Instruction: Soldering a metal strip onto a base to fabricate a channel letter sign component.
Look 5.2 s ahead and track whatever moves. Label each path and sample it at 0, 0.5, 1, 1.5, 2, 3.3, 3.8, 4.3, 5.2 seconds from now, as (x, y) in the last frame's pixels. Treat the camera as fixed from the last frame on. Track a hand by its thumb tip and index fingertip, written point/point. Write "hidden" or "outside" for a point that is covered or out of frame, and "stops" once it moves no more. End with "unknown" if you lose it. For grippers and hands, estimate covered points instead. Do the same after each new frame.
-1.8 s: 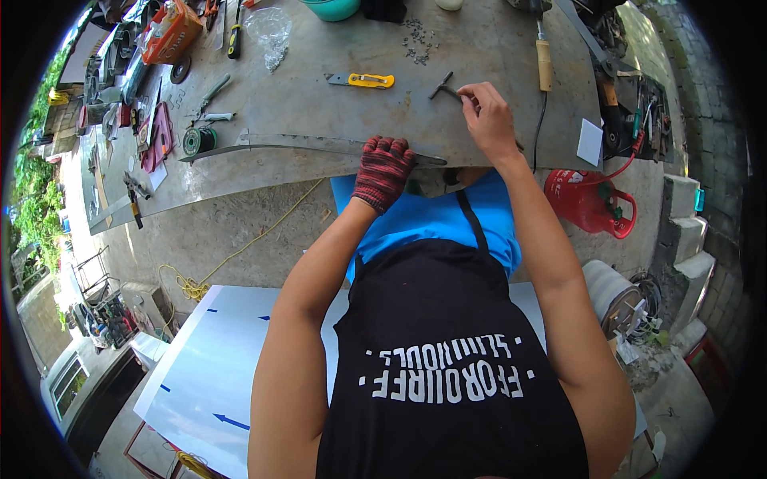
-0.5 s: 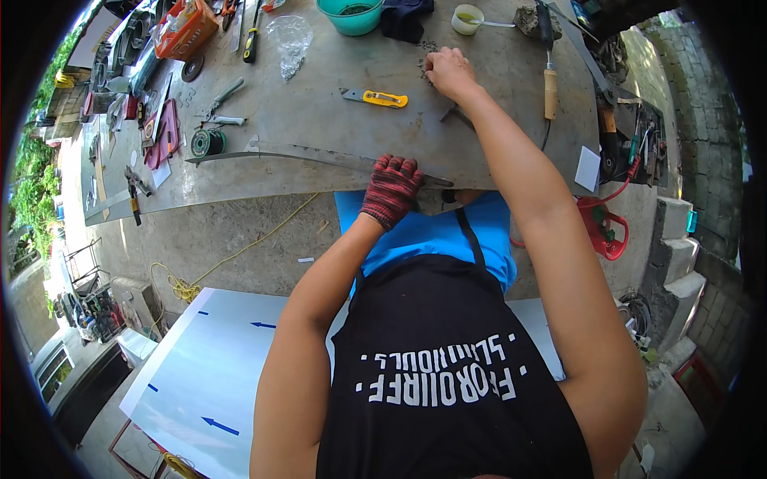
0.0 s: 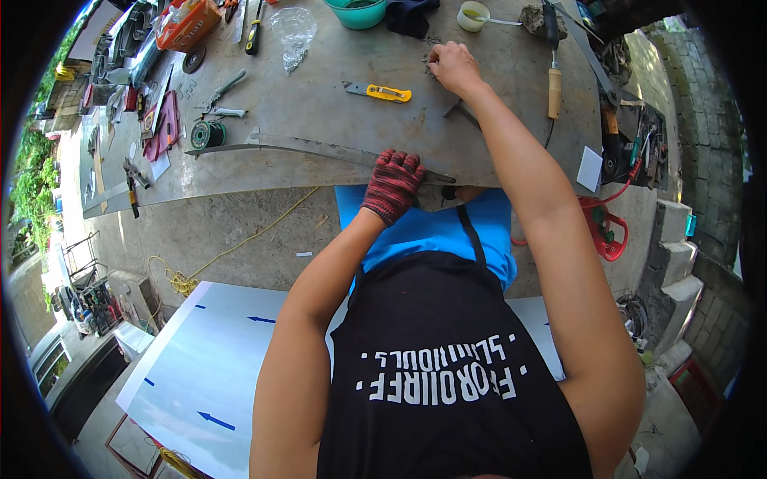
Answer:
long curved metal strip assembly: (321, 156) (322, 154) (328, 155) (329, 156) (329, 157) (332, 156) (337, 151) (331, 157) (330, 157)
thin metal flux applicator: (501, 22) (501, 22) hidden hidden hidden (486, 20) (484, 69) (471, 169) (462, 175)
right hand: (432, 67)/(434, 61) (431, 66)/(433, 57) (453, 147)/(452, 141) (455, 183)/(457, 178) (457, 185)/(457, 179) (491, 20)/(498, 20) (549, 20)/(549, 20) (494, 176)/(489, 166) (477, 191)/(471, 177)

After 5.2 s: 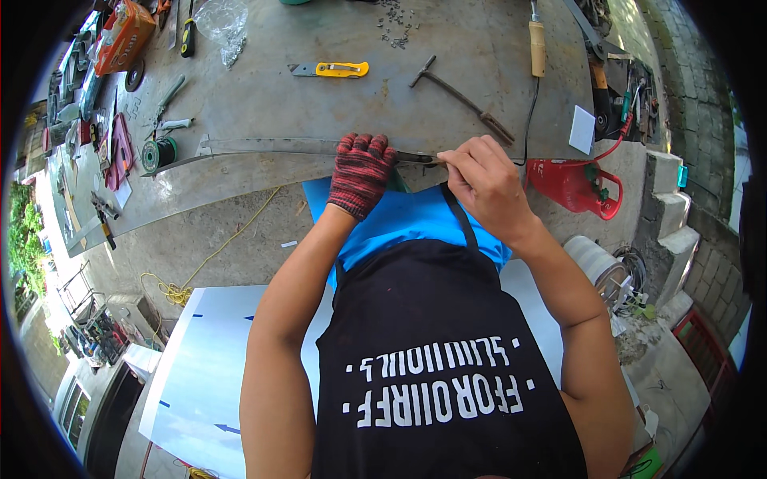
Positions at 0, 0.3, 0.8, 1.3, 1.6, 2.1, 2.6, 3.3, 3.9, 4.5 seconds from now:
thin metal flux applicator: (436, 159) (434, 161) (437, 162) (433, 160) (433, 160) (432, 162) (467, 105) outside outside outside
left hand: (387, 164)/(388, 152) (387, 164)/(389, 152) (388, 163)/(389, 151) (389, 164)/(389, 152) (388, 164)/(389, 152) (388, 164)/(389, 152) (387, 163)/(388, 152) (381, 167)/(383, 157) (375, 165)/(376, 157) (352, 166)/(360, 160)
right hand: (457, 170)/(448, 157) (455, 183)/(445, 166) (460, 177)/(450, 161) (458, 179)/(447, 164) (458, 178)/(448, 163) (456, 180)/(447, 166) (513, 124)/(504, 105) outside outside (629, 110)/(629, 111)

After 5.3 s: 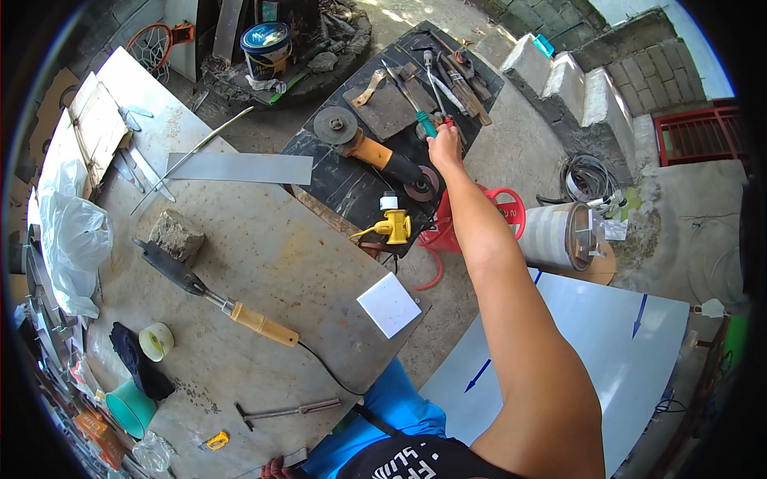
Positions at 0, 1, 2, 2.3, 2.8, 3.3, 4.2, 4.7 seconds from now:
green-handled soldering iron: (422, 116) (661, 364) outside outside outside outside outside (339, 471)
left hand: (291, 467)/(283, 460) (284, 438)/(280, 436) (294, 440)/(288, 434) (297, 442)/(290, 435) stops
right hand: (429, 137)/(440, 128) (637, 407)/(669, 373) outside outside outside outside outside outside

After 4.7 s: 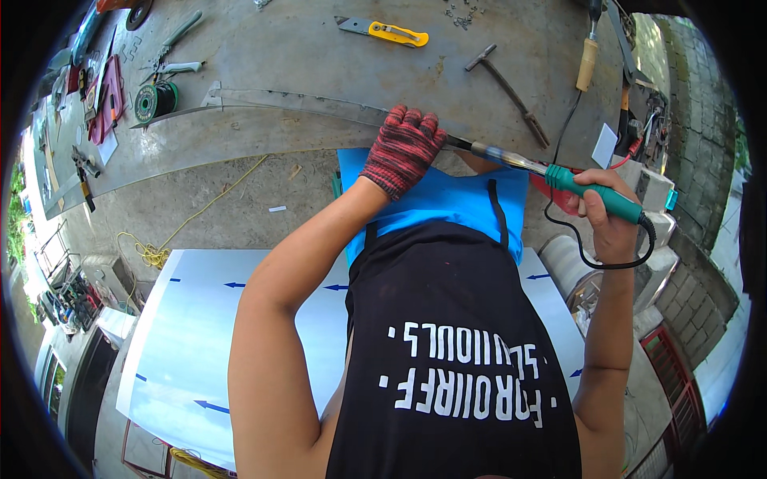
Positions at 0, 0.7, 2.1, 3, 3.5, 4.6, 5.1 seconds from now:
long curved metal strip assembly: (304, 109) (304, 109) (301, 98) (306, 91) (309, 97) (308, 92) (301, 93)
green-handled soldering iron: (561, 178) (555, 174) (571, 162) (572, 165) (564, 174) (658, 225) (658, 235)
left hand: (430, 145)/(436, 132) (428, 147)/(435, 132) (430, 133)/(437, 120) (436, 129)/(441, 122) (422, 128)/(423, 117) (417, 114)/(416, 103) (416, 113)/(413, 102)
right hand: (585, 193)/(578, 181) (578, 191)/(573, 177) (599, 170)/(586, 157) (597, 175)/(586, 162) (574, 180)/(562, 167) (656, 251)/(658, 235) (653, 259)/(657, 242)

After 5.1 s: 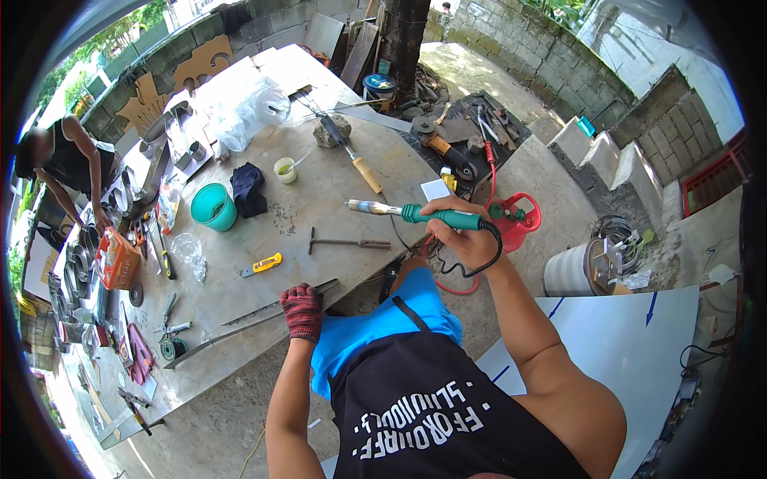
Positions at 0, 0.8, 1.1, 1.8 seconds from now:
green-handled soldering iron: (413, 213) (429, 205) (430, 201) (433, 197)
right hand: (432, 223)/(427, 213) (445, 218)/(442, 208) stops

